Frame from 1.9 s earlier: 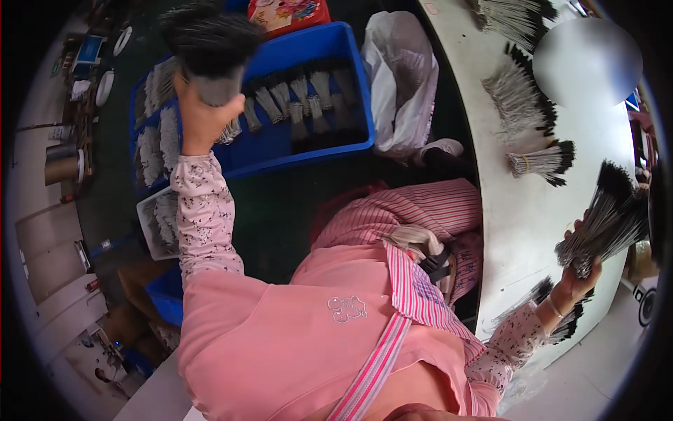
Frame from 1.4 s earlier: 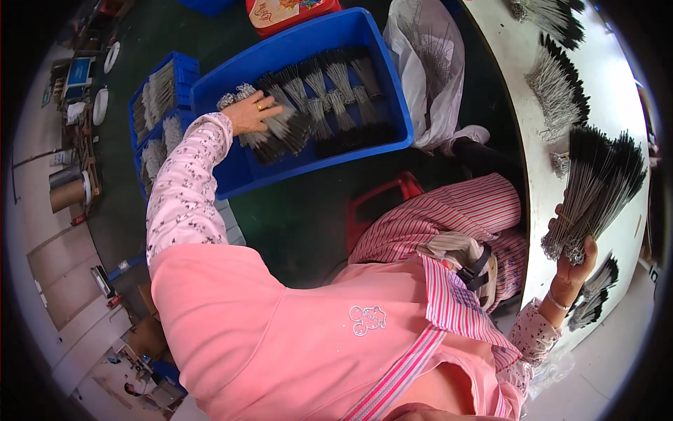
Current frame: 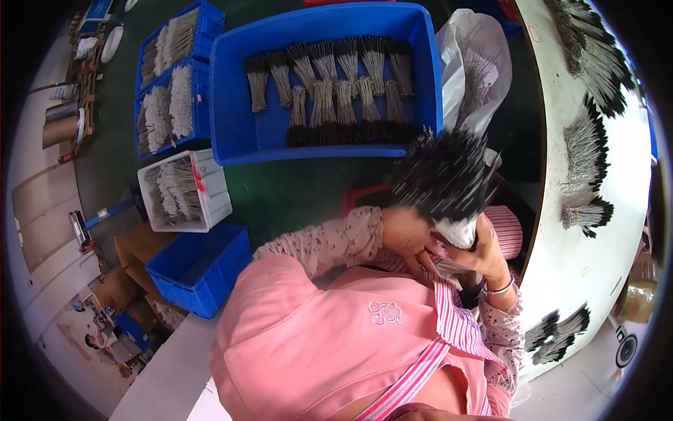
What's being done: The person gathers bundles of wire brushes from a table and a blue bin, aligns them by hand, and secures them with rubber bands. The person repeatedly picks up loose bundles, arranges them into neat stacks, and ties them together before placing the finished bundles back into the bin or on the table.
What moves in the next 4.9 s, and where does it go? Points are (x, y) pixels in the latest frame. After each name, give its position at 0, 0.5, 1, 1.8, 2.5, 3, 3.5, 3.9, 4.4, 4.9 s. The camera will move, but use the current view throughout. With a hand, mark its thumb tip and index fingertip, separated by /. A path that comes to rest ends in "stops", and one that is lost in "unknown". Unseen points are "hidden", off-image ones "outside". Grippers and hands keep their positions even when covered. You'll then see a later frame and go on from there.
banded bundle of black wire brushes: (449, 189) (441, 194) (434, 220) (267, 110) (274, 99) hidden hidden hidden hidden hidden
fanned wire brush bundle with yellow band: (587, 216) (587, 216) (587, 216) (587, 216) (587, 216) (587, 216) (587, 216) (582, 192) (572, 276) (556, 278)
left hand: (439, 196)/(462, 246) (448, 138)/(470, 158) (427, 205)/(471, 203) (286, 132)/(258, 112) (288, 104)/(270, 91) (462, 58)/(458, 39) (572, 224)/(589, 205) (562, 202)/(575, 169) (553, 290)/(565, 272) (540, 294)/(549, 285)
right hand: (451, 248)/(461, 198) (477, 208)/(459, 198) (464, 205)/(455, 207) (482, 220)/(486, 206) (481, 246)/(487, 244) (495, 270)/(501, 268) (521, 284)/(525, 287) (520, 284)/(524, 286) (557, 292)/(559, 282) (552, 293)/(550, 282)

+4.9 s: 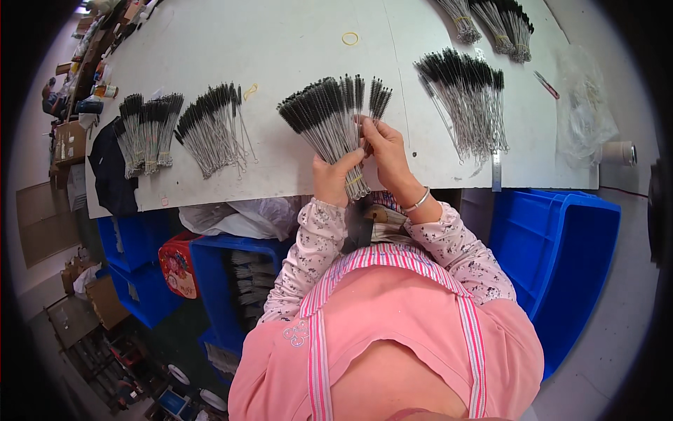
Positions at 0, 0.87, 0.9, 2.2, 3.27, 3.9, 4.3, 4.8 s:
fanned wire brush bundle with yellow band: (336, 132) (341, 129) (341, 128) (348, 129) (350, 131) (355, 132) stops
left hand: (362, 152)/(353, 134) (355, 146)/(340, 126) (354, 146)/(340, 126) (357, 146)/(349, 123) (352, 144)/(343, 124) (357, 140)/(348, 123) (354, 141)/(342, 125) (354, 135)/(345, 120)
right hand: (366, 121)/(355, 125) (353, 117)/(353, 119) (353, 117)/(353, 120) (364, 116)/(363, 113) (365, 118)/(361, 117) (370, 116)/(361, 113) (377, 114)/(366, 114) (370, 114)/(364, 109)

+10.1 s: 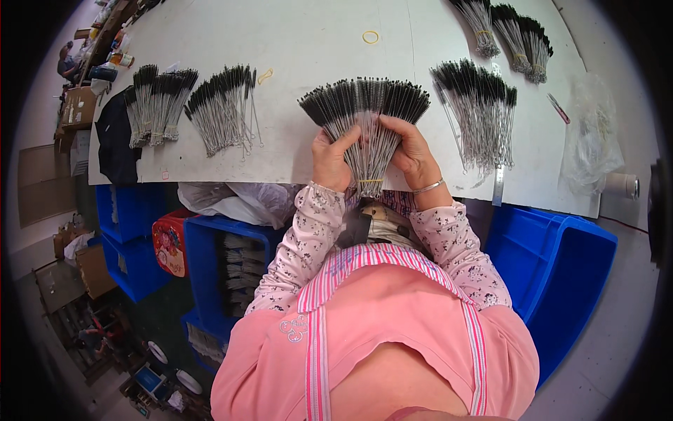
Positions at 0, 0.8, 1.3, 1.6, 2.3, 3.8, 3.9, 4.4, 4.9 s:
fanned wire brush bundle with yellow band: (367, 133) (367, 129) (369, 127) (366, 129) (366, 131) (388, 118) (388, 121) (300, 35) (330, 50)
left hand: (355, 130)/(350, 115) (350, 120)/(352, 111) (340, 111)/(357, 110) (348, 116)/(357, 110) (346, 123)/(353, 112) (380, 152)/(359, 110) (381, 160)/(379, 126) (314, 76)/(277, 59) (332, 94)/(306, 68)
right hand: (384, 117)/(371, 114) (396, 109)/(386, 106) (404, 106)/(393, 103) (398, 107)/(388, 105) (396, 108)/(387, 106) (401, 98)/(376, 95) (392, 99)/(373, 97) (487, 31)/(482, 32) (527, 59)/(541, 67)

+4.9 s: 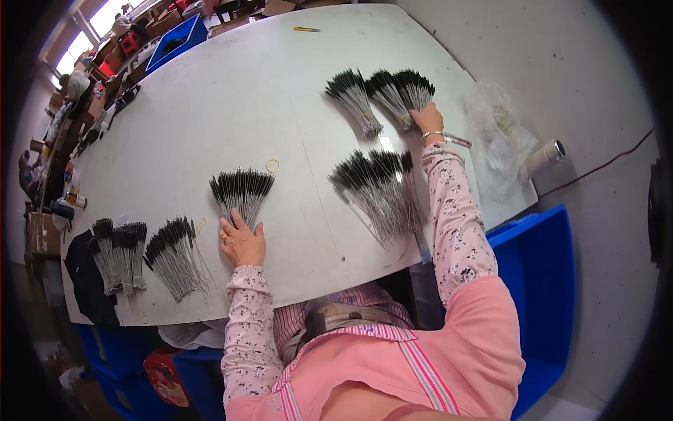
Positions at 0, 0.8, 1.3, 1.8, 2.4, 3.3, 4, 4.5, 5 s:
fanned wire brush bundle with yellow band: (241, 200) (233, 212) (233, 212) (233, 212) (233, 212) (233, 212) (233, 212) (238, 209) (235, 182)
thick wire brush bundle with yellow band: (416, 95) (383, 58) (253, 249) (257, 271) (252, 270) (257, 266) (248, 276) (227, 288) (226, 278)
left hand: (259, 226)/(231, 209) (260, 217)/(218, 205) (276, 265)/(265, 244) (287, 278)/(269, 264) (279, 273)/(265, 263) (281, 276)/(268, 261) (274, 282)/(264, 265) (242, 294)/(237, 282) (241, 285)/(236, 273)
right hand: (413, 111)/(428, 109) (396, 67)/(367, 69) (283, 269)/(273, 237) (284, 255)/(288, 256) (289, 243)/(291, 249) (280, 254)/(286, 253) (256, 262)/(262, 268) (238, 227)/(255, 230) (249, 195)/(261, 194)

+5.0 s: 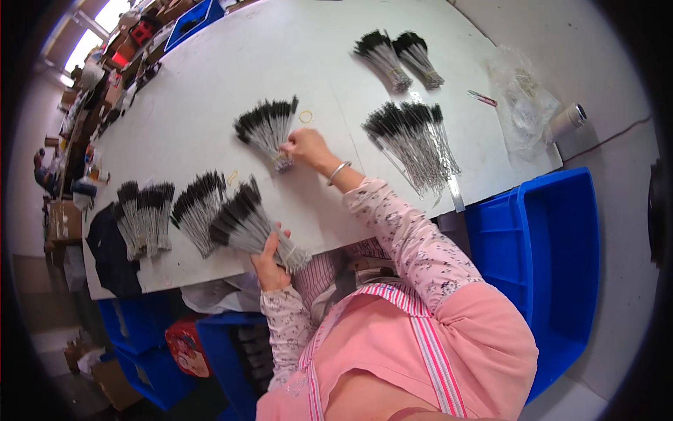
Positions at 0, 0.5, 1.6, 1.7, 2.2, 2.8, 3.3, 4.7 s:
thick wire brush bundle with yellow band: (258, 226) (258, 201) (258, 206) (257, 207) (255, 210) (292, 217) (279, 213) (307, 208)
left hand: (272, 233)/(268, 222) (267, 206)/(275, 190) (262, 209)/(262, 184) (262, 205)/(263, 181) (267, 220)/(257, 185) (334, 227)/(324, 214) (306, 204)/(297, 196) (284, 224)/(305, 201)
right hand: (282, 146)/(294, 146) (312, 189)/(309, 189) (307, 226)/(295, 212) (309, 220)/(298, 211) (338, 181)/(310, 198) (324, 189)/(302, 201) (358, 179)/(328, 180) (280, 253)/(291, 238)

